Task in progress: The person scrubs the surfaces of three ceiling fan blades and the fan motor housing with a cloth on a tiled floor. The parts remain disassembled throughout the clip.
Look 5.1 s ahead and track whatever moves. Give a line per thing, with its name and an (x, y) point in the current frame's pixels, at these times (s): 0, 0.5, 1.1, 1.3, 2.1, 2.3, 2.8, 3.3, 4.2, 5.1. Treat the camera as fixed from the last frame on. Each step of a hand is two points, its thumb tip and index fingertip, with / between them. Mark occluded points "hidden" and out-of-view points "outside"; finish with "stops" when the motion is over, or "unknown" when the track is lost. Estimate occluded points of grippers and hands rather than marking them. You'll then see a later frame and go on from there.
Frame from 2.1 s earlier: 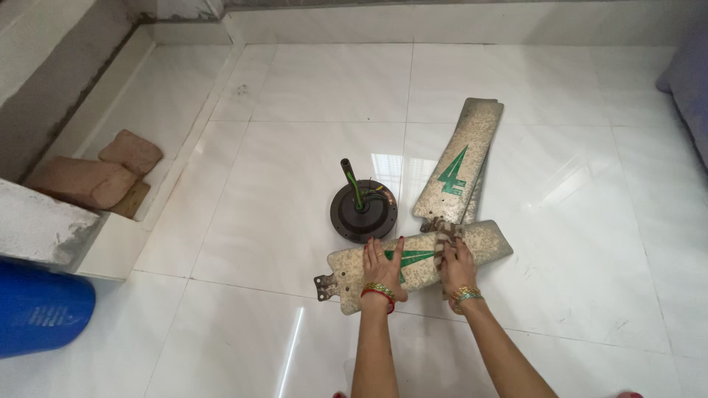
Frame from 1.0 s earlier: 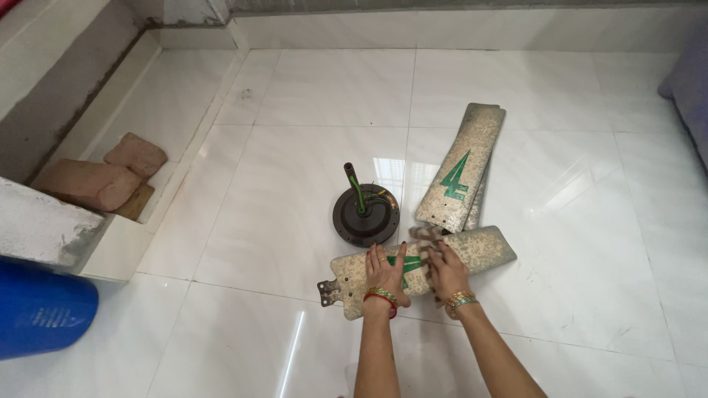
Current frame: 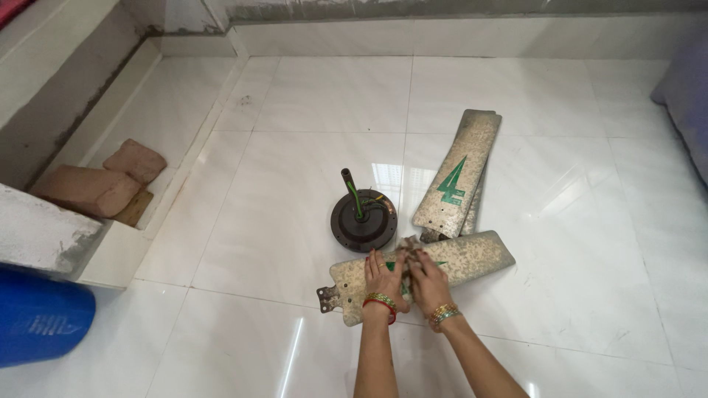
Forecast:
brown striped cloth: (412, 261) (432, 258) (443, 260) (397, 264) (407, 264) (441, 260) (426, 258) (398, 264) (433, 258) (425, 245)
left hand: (400, 311)/(400, 251) (400, 310)/(400, 248) (402, 312)/(399, 249) (402, 309)/(399, 249) (402, 312)/(400, 250) (404, 315)/(400, 251) (403, 313)/(399, 250) (400, 307)/(393, 244) (427, 300)/(421, 234) (418, 285)/(407, 237)
right hand: (417, 271)/(414, 260) (433, 273)/(429, 257) (440, 268)/(440, 253) (406, 279)/(401, 264) (411, 281)/(409, 265) (436, 271)/(437, 256) (423, 275)/(425, 258) (412, 302)/(403, 272) (444, 274)/(431, 258) (424, 281)/(422, 254)

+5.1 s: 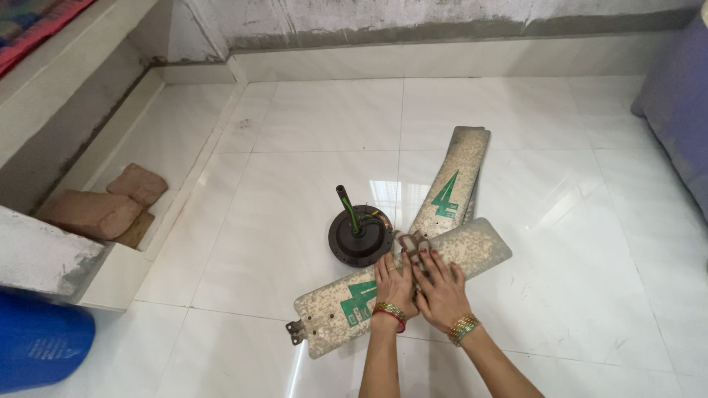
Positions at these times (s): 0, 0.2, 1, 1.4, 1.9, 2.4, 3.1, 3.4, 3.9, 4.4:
brown striped cloth: (419, 258) (462, 241) (479, 245) (445, 253) (420, 260) (464, 251) (459, 250) (456, 249) (425, 252) (447, 255)
left hand: (414, 297)/(401, 249) (409, 303)/(400, 251) (405, 305)/(403, 253) (406, 302)/(403, 251) (410, 304)/(404, 254) (405, 306)/(412, 255) stops
right hand: (420, 293)/(417, 266) (450, 261)/(458, 236) (471, 266)/(476, 239) (444, 276)/(443, 250) (421, 286)/(418, 260) (453, 267)/(458, 244) (449, 272)/(452, 249) (452, 270)/(451, 245) (427, 278)/(423, 254) (444, 268)/(440, 248)

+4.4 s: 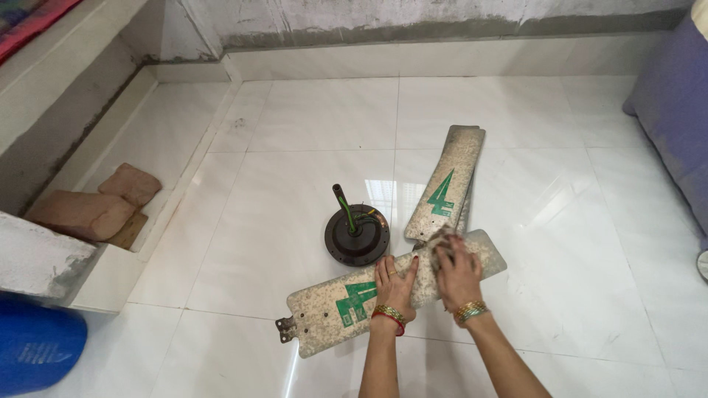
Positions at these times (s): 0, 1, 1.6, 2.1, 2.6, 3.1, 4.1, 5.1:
brown striped cloth: (446, 254) (470, 248) (441, 253) (450, 245) (474, 248) (448, 253) (475, 246) (431, 254)
right hand: (443, 268)/(439, 248) (469, 259)/(469, 240) (441, 269)/(440, 247) (437, 271)/(440, 246) (469, 262)/(472, 239) (446, 265)/(444, 244) (468, 261)/(470, 239) (430, 282)/(428, 257)

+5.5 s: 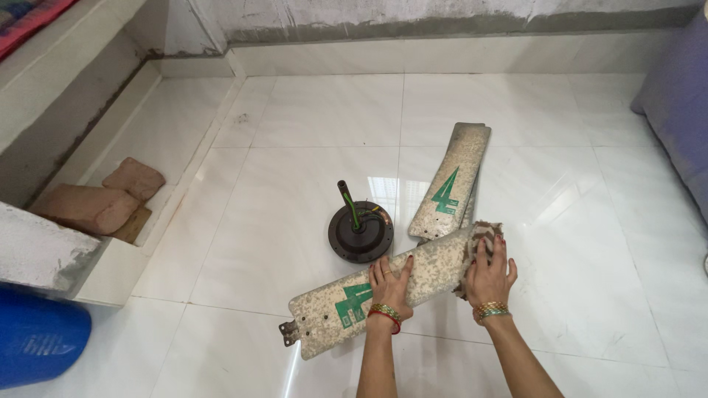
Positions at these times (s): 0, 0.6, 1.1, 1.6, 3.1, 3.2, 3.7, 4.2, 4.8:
brown striped cloth: (481, 249) (471, 240) (434, 250) (473, 249) (460, 240) (427, 251) (486, 242) (465, 239) (443, 244)
right hand: (475, 265)/(481, 242) (462, 268)/(466, 245) (422, 288)/(422, 264) (457, 268)/(462, 247) (460, 264)/(460, 236) (432, 276)/(428, 250) (473, 260)/(483, 241) (454, 265)/(461, 244) (438, 269)/(443, 247)

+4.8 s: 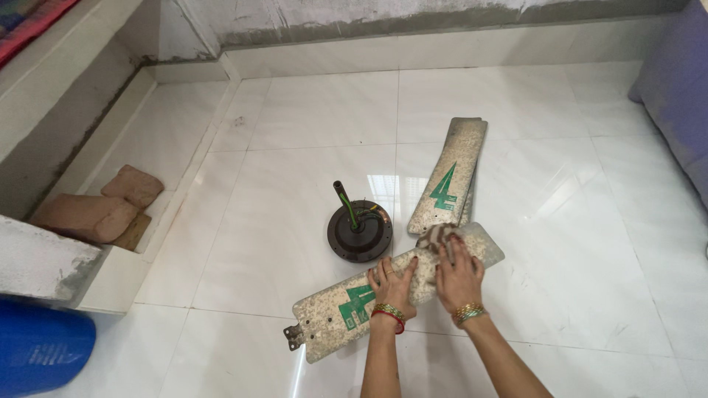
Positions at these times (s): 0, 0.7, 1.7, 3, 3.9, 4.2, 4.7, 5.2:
speckled fan blade with green logo: (399, 287) (399, 288) (400, 285) (397, 289) (417, 281) (436, 264) (434, 264) (433, 257)
brown striped cloth: (442, 243) (429, 249) (491, 236) (418, 254) (425, 264) (436, 259) (459, 252) (463, 237)
left hand: (405, 311)/(415, 258) (406, 309)/(415, 259) (405, 312)/(418, 260) (409, 309)/(409, 259) (432, 298)/(404, 241) (417, 268)/(392, 235) (316, 247)/(311, 240) (348, 259)/(344, 254)
right hand: (439, 268)/(443, 246) (428, 277)/(430, 254) (475, 258)/(486, 238) (422, 298)/(420, 263) (429, 286)/(422, 275) (456, 266)/(444, 261) (453, 263)/(446, 252) (454, 256)/(448, 241)

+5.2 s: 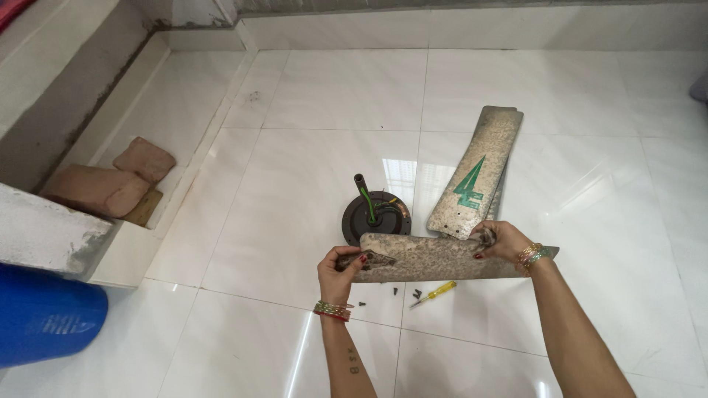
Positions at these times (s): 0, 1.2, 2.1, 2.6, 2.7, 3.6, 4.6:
speckled fan blade with green logo: (454, 259) (456, 255) (461, 253) (467, 253) (467, 253) (469, 255) (474, 255)
brown striped cloth: (487, 238) (388, 230) (420, 225) (390, 225) (411, 227) (435, 238) (402, 268)
left hand: (363, 257)/(359, 251) (371, 244)/(367, 234) (376, 243)/(374, 234) (382, 243)/(380, 234) (381, 242)/(380, 232) (382, 240)/(379, 227) (378, 245)/(382, 234)
right hand: (475, 257)/(470, 241) (408, 251)/(392, 226) (433, 240)/(414, 219) (414, 241)/(394, 222) (428, 240)/(412, 220) (434, 259)/(427, 241) (408, 292)/(394, 280)

